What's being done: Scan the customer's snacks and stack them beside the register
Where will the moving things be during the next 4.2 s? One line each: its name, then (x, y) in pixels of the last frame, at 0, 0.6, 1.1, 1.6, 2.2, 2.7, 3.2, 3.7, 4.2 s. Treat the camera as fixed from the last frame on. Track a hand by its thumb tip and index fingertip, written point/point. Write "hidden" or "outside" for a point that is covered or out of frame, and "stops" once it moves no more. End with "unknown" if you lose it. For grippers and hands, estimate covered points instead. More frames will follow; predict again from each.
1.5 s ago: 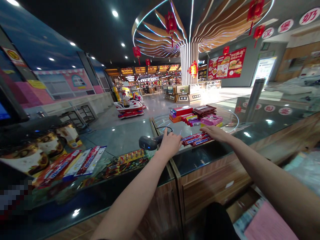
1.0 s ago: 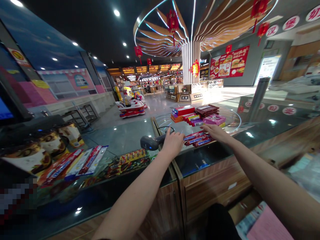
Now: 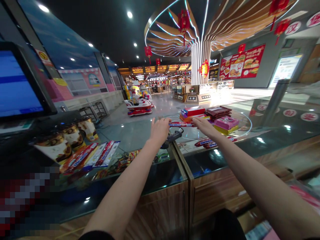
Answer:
red Mentos candy roll: (179, 125) (151, 127) (140, 138) (140, 142) (139, 141) stops
dark gray handheld barcode scanner: (167, 140) (167, 140) (167, 140) (167, 140) (159, 142) (158, 136) (158, 137) (159, 138) (161, 141)
left hand: (168, 125)/(171, 123) (141, 129)/(144, 127) (131, 140)/(136, 139) (130, 146)/(134, 145) (128, 146)/(131, 144) stops
right hand: (193, 119)/(188, 119) (165, 120)/(162, 122) (154, 124)/(152, 127) (157, 133)/(154, 132) (169, 146)/(162, 142) (167, 140)/(162, 136) (165, 142)/(163, 137) (166, 143)/(163, 137) (170, 146)/(163, 140)

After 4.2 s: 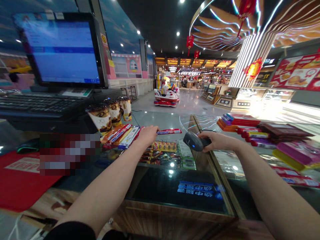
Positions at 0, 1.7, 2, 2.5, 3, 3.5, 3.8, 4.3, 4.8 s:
red Mentos candy roll: (168, 131) (155, 142) (153, 144) (139, 134) (122, 136) (122, 136) (122, 136) (130, 133) (130, 133)
left hand: (157, 134)/(159, 132) (145, 149)/(147, 147) (142, 154)/(148, 149) (125, 146)/(129, 135) (112, 147)/(115, 139) (116, 148)/(119, 144) (117, 148)/(118, 144) (115, 144)/(117, 141) (125, 133)/(128, 131)
right hand: (205, 151)/(196, 141) (165, 137)/(164, 132) (164, 137)/(164, 132) (154, 126)/(154, 121) (136, 123)/(136, 121) (132, 124)/(130, 124) (132, 125)/(130, 125) (139, 123)/(136, 123) (155, 120)/(151, 120)

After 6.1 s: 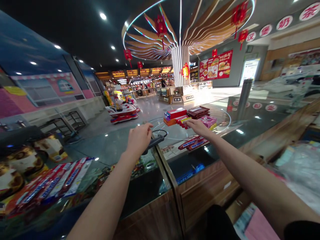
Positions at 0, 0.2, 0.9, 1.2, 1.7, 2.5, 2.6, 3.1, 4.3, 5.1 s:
red Mentos candy roll: (190, 143) (190, 143) (190, 143) (192, 139) (190, 139) (162, 128) (158, 127) (130, 137) (122, 155) (120, 156)
dark gray handheld barcode scanner: (149, 144) (149, 144) (149, 144) (149, 144) (149, 144) (149, 144) (149, 144) (149, 144) (149, 144) (144, 151)
left hand: (150, 131)/(152, 128) (161, 133)/(162, 129) (183, 146)/(180, 140) (185, 148)/(183, 142) (179, 144)/(182, 139) (148, 132)/(152, 128) (144, 131)/(148, 128) (114, 143)/(118, 139) (106, 164)/(110, 160) (103, 165)/(108, 162)
right hand: (187, 123)/(183, 125) (192, 124)/(190, 127) (201, 129)/(199, 132) (201, 130)/(199, 132) (198, 129)/(195, 130) (174, 120)/(169, 121) (170, 120)/(165, 121) (140, 123)/(136, 128) (130, 132)/(131, 140) (155, 153)/(145, 148)

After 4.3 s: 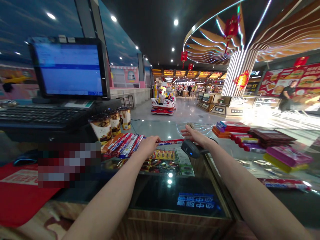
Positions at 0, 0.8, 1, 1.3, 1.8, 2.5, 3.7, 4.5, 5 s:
dark gray handheld barcode scanner: (194, 149) (192, 148) (193, 148) (192, 149) (193, 149) (196, 149) (205, 150) (197, 159) (183, 168)
right hand: (186, 125)/(180, 132) (202, 155)/(192, 146) (202, 153)/(195, 144) (202, 154)/(195, 148) (203, 154)/(197, 148) (206, 154)/(199, 148) (214, 151)/(205, 147) (212, 159)/(196, 155) (202, 169)/(185, 159)

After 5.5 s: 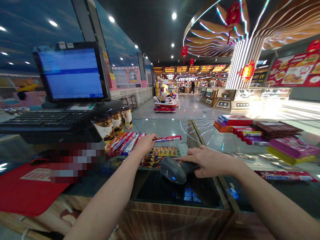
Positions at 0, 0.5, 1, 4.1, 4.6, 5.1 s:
red Mentos candy roll: (168, 139) (168, 139) (168, 139) (129, 140) stops
left hand: (155, 141)/(157, 140) (155, 141)/(157, 140) (154, 143)/(157, 141) (125, 151)/(127, 150) (146, 142)/(147, 140) (178, 134)/(180, 133)
right hand: (196, 173)/(178, 161) (189, 152)/(180, 145) (185, 140)/(180, 135) (135, 131)/(136, 132) (165, 128)/(163, 132) (209, 130)/(203, 134)

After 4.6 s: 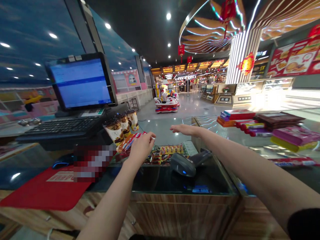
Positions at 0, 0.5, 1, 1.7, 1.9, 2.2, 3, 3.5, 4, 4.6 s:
red Mentos candy roll: (293, 162) (293, 162) (293, 162) (294, 155) (290, 155) (288, 154) (263, 136) (234, 123) (202, 123) (177, 136)
left hand: (154, 140)/(155, 138) (184, 131)/(185, 130) (220, 131)/(220, 130) (267, 159)/(258, 148) (267, 157)/(263, 152) (259, 153)/(257, 152) (239, 135)/(239, 128) (212, 123)/(214, 118) (184, 125)/(186, 117) (165, 139)/(170, 133)
right hand: (171, 126)/(169, 130) (213, 124)/(207, 129) (255, 131)/(245, 136) (301, 142)/(285, 146) (305, 155)/(290, 150) (308, 159)/(294, 151) (286, 140)/(289, 134) (255, 128)/(251, 125) (223, 121)/(215, 119) (194, 127)/(187, 126)

